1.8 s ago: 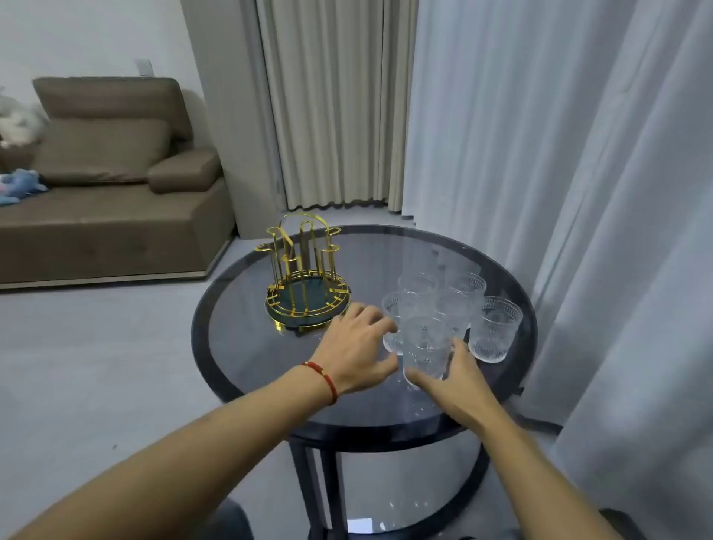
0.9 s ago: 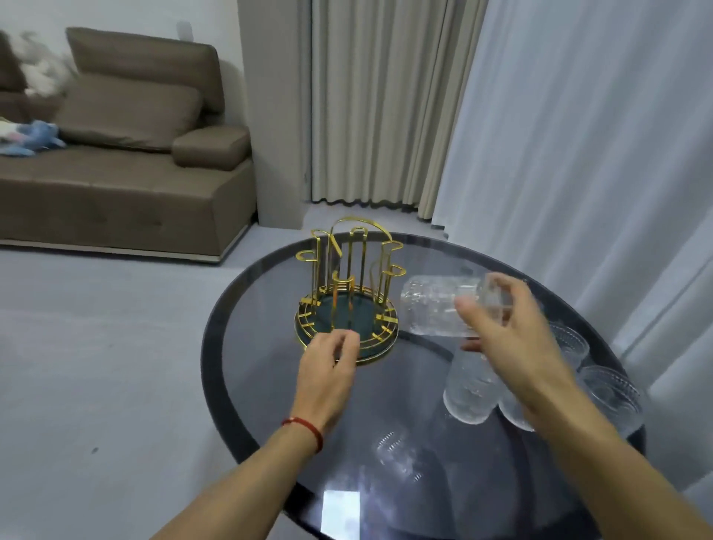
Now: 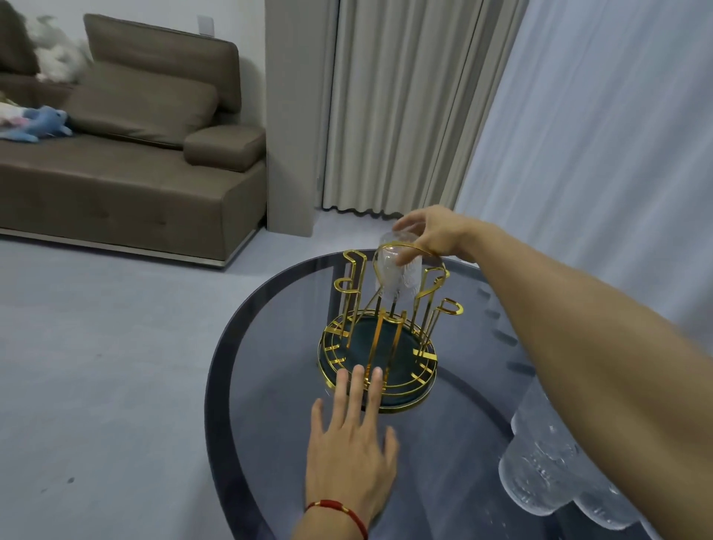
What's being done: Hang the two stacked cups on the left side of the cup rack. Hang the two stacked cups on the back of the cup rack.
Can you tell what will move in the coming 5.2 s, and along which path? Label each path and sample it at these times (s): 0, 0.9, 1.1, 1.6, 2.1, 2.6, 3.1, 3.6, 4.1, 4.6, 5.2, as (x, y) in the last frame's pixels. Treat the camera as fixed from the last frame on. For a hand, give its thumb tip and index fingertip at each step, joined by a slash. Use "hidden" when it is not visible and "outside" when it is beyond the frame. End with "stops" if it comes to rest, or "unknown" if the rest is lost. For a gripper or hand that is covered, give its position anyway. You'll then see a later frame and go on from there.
clear ribbed glass cup: (399, 263) (392, 279) stops
clear ribbed glass cup: (539, 471) (539, 471) (539, 471) (540, 465) (481, 471) (478, 364) (358, 202) (350, 265) (349, 281) stops
clear ribbed glass cup: (607, 498) (607, 498) (607, 498) (607, 498) (607, 498) (607, 498) (607, 498) (607, 498) (607, 498) (607, 498) (607, 479)
left hand: (396, 422)/(376, 367) (400, 427)/(371, 370) (457, 461)/(436, 391) (502, 480)/(493, 434) (528, 470)/(488, 431) (389, 372)/(404, 377) (398, 430)/(387, 375) (399, 429)/(390, 375) (397, 431)/(391, 375) (433, 450)/(426, 392) (506, 508)/(499, 431)
right hand: (396, 262)/(392, 232) (551, 395)/(552, 384) (536, 464)/(601, 439) (526, 451)/(584, 439) (456, 532)/(475, 413) (510, 338)/(508, 312) (357, 170)/(383, 155) (335, 244)/(354, 223) (351, 252)/(359, 227) (606, 484)/(635, 448) (590, 473)/(647, 445)

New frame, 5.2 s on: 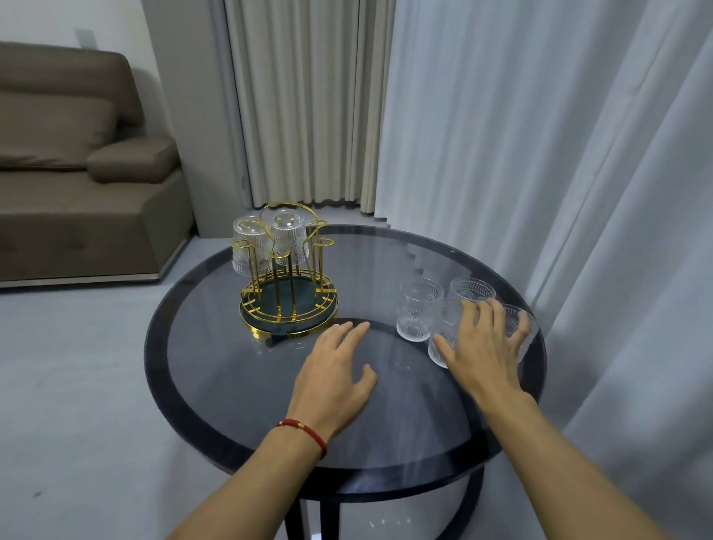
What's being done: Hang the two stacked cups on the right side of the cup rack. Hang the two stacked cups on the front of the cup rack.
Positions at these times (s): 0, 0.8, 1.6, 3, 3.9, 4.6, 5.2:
clear ribbed glass cup: (449, 337) (360, 337) (343, 198) (319, 239) stops
clear ribbed glass cup: (518, 332) (518, 332) (518, 332) (518, 332) (506, 332) (358, 334) (304, 246)
left hand: (368, 360)/(362, 316) (351, 325)/(347, 316) (316, 349)/(300, 311) (318, 352)/(309, 307) (381, 355)/(379, 327) (353, 320)/(337, 301) (307, 343)/(294, 316)
right hand: (436, 335)/(470, 309) (360, 335)/(371, 297) (339, 187)/(358, 163) (385, 285)/(371, 259) (476, 333)/(529, 324) (369, 335)/(373, 303) (299, 233)/(332, 207)

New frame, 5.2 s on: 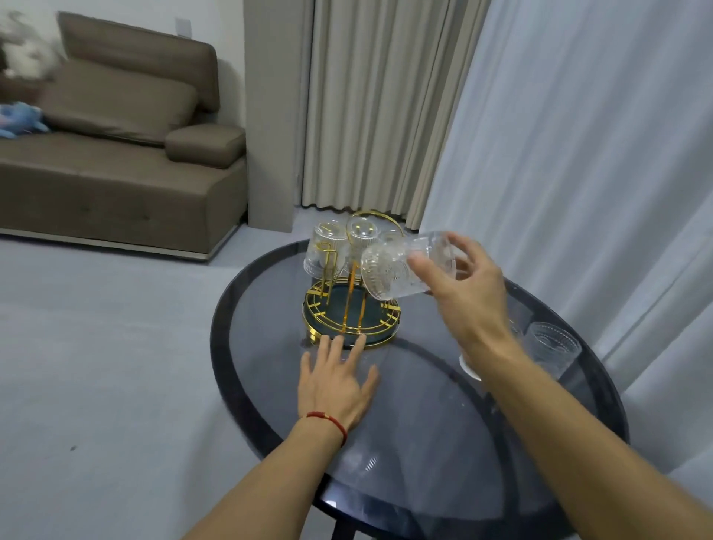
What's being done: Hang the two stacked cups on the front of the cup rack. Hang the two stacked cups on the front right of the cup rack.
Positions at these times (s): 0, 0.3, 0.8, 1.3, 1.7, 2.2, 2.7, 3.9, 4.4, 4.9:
clear ribbed glass cup: (408, 265) (342, 224) (324, 259) (324, 272) stops
clear ribbed glass cup: (549, 351) (549, 351) (549, 351) (549, 351) (549, 351) (549, 351) (549, 360) (453, 280) (402, 258) (398, 282)
left hand: (373, 361)/(361, 329) (376, 364)/(356, 325) (372, 366)/(356, 325) (377, 365)/(360, 326) (382, 368)/(366, 328) (442, 383)/(449, 370) (435, 397)/(437, 381) (385, 371)/(372, 331) stops
right hand: (411, 252)/(440, 229) (331, 205)/(368, 180) (312, 243)/(345, 225) (314, 253)/(342, 241) (395, 280)/(399, 266) (531, 391)/(566, 394) (519, 361)/(561, 368) (467, 266)/(487, 253) (396, 238)/(412, 215) (382, 268)/(414, 243)

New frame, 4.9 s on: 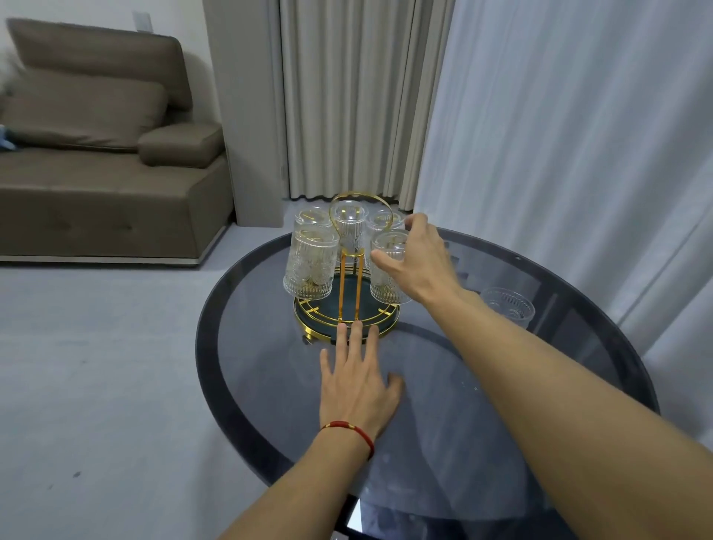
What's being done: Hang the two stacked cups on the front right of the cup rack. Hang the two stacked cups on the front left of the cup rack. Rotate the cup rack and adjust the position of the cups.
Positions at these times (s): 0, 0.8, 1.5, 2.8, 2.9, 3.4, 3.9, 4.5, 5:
clear ribbed glass cup: (507, 312) (496, 324) (436, 346) (352, 265) (350, 270) (350, 279) stops
left hand: (391, 368)/(370, 321) (429, 375)/(427, 326) (431, 321)/(416, 318) (374, 363)/(351, 319) (374, 363)/(351, 318) stops
right hand: (372, 253)/(405, 222) (471, 329)/(527, 316) (424, 385)/(447, 313) (330, 235)/(351, 210) (329, 241)/(348, 220) (387, 241)/(395, 222) (381, 263)/(414, 226) (393, 262)/(408, 231) (398, 263)/(408, 230)

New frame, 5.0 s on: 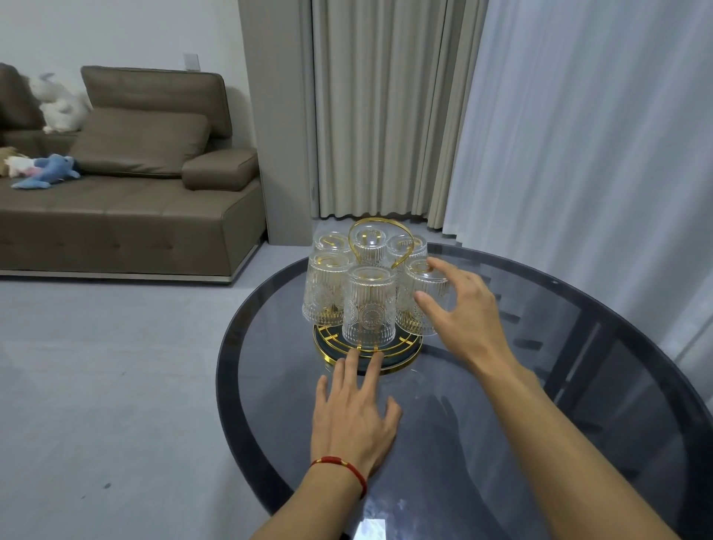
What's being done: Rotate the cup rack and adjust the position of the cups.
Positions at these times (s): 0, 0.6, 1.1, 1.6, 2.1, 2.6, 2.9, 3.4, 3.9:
right hand: (418, 291)/(429, 256) (436, 222)/(444, 202) (414, 211)/(397, 241) (420, 214)/(404, 239) (426, 217)/(408, 240) (363, 189)/(364, 223) (359, 181)/(362, 237) (362, 181)/(368, 215) (357, 184)/(368, 219)

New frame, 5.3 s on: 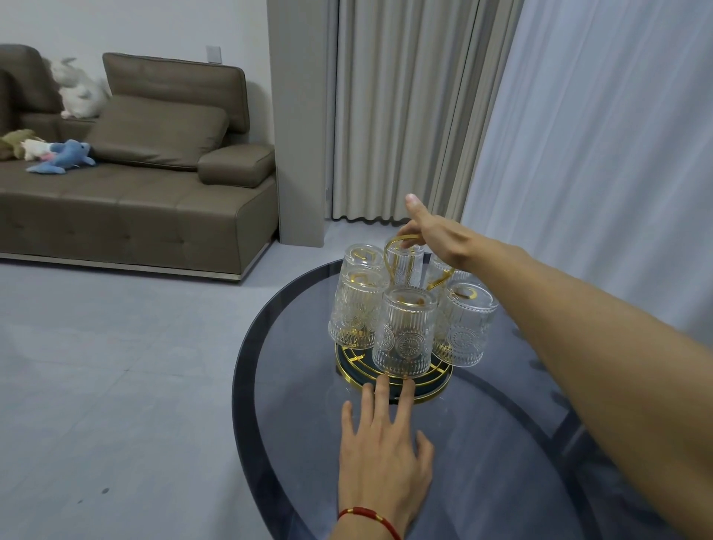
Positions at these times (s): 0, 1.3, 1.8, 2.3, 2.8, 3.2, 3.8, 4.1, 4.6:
left hand: (423, 423)/(408, 367) (426, 448)/(413, 388) (427, 446)/(413, 385) (425, 441)/(413, 382) (421, 426)/(408, 368) (420, 422)/(407, 368) (420, 423)/(407, 370) stops
right hand: (407, 193)/(400, 234) (380, 227)/(379, 255) (375, 224)/(375, 255) (375, 222)/(375, 256) (376, 262)/(385, 255) (340, 286)/(381, 284) (332, 296)/(378, 278) (345, 323)/(386, 261) (389, 326)/(412, 263)

